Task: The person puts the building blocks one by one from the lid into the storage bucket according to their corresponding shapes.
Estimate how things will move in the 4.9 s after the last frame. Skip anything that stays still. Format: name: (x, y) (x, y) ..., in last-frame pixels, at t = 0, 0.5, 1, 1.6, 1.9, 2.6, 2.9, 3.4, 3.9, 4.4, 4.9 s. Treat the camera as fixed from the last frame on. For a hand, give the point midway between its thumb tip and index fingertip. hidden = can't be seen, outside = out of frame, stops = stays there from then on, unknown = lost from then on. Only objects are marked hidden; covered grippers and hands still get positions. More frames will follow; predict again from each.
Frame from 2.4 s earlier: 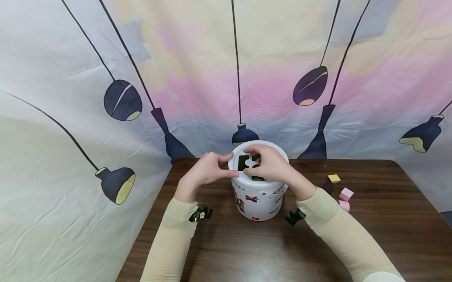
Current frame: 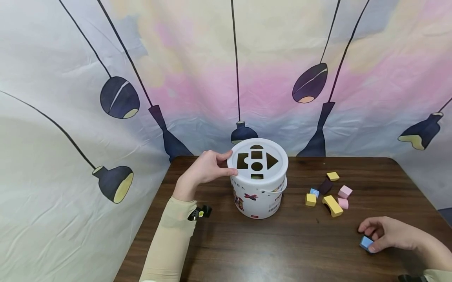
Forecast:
blue rectangular block: (367, 244) (367, 243) (367, 240) (367, 239) (368, 232) (356, 220) (351, 211) (337, 196) (316, 186) (296, 179) (281, 173)
right hand: (362, 240) (362, 241) (362, 241) (361, 239) (360, 230) (349, 221) (347, 210) (334, 194) (314, 185) (295, 178) (280, 173)

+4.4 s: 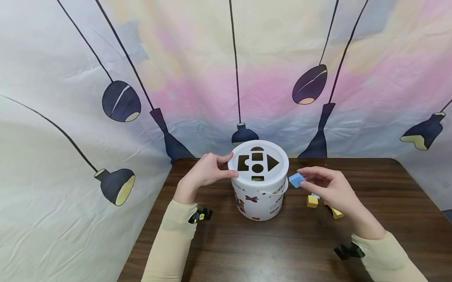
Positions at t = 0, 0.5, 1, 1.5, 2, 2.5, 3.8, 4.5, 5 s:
blue rectangular block: (297, 180) (281, 175) (270, 172) (263, 171) (258, 175) (258, 176) hidden hidden hidden
right hand: (296, 179) (280, 175) (268, 172) (259, 170) (251, 173) (251, 174) (262, 172) (314, 172) (344, 188)

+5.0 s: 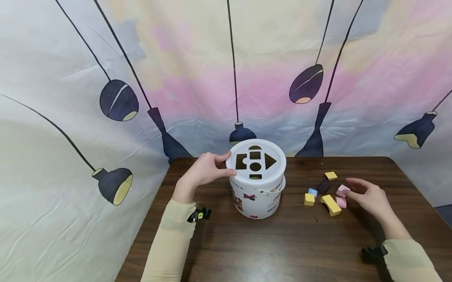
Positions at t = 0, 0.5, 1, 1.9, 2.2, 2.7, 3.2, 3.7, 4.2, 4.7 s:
pink cube block: (343, 191) (343, 190) (343, 191) (343, 191) (344, 191) (337, 178) (301, 153) (270, 149) (258, 148) (256, 151)
right hand: (340, 186) (340, 191) (340, 193) (342, 193) (341, 192) (333, 178) (299, 153) (265, 149) (252, 149) (250, 151)

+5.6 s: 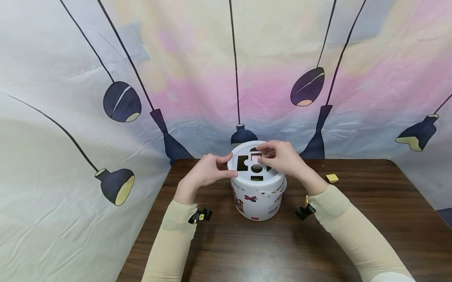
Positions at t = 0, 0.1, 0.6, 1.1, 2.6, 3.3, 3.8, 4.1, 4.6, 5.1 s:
yellow arch block: hidden hidden hidden hidden (331, 207) (330, 207) (329, 207) (330, 206) (327, 200) (321, 190)
right hand: (252, 155) (252, 155) (253, 155) (273, 146) (330, 206) (328, 207) (326, 209) (326, 208) (323, 199) (316, 189)

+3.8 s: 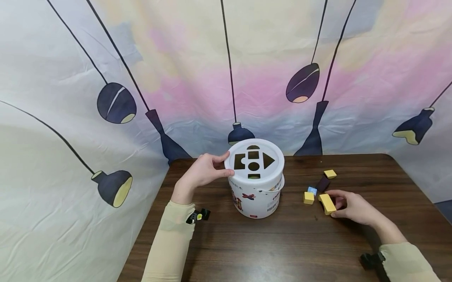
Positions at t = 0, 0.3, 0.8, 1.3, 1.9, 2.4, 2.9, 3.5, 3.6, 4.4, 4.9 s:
yellow arch block: (327, 204) (328, 202) (325, 196) (318, 187) (299, 164) (276, 162) (253, 162) (242, 159) stops
right hand: (324, 205) (324, 204) (320, 195) (313, 186) (296, 165) (273, 163) (249, 161) (236, 158) stops

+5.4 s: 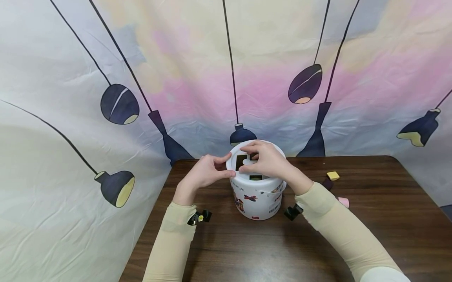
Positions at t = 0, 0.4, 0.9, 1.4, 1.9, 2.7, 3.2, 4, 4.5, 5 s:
right hand: (234, 159) (235, 157) (251, 147) (292, 154) (321, 173) (336, 197) (334, 200) (336, 201) (336, 201) (335, 198)

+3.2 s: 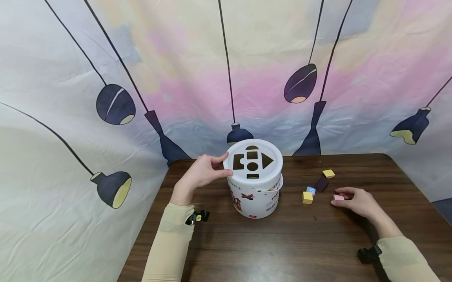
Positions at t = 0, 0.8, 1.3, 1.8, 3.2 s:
pink semicircular block: (338, 199) (338, 199) (338, 198) (339, 194) (312, 167)
right hand: (330, 197) (331, 199) (332, 198) (331, 195) (306, 165)

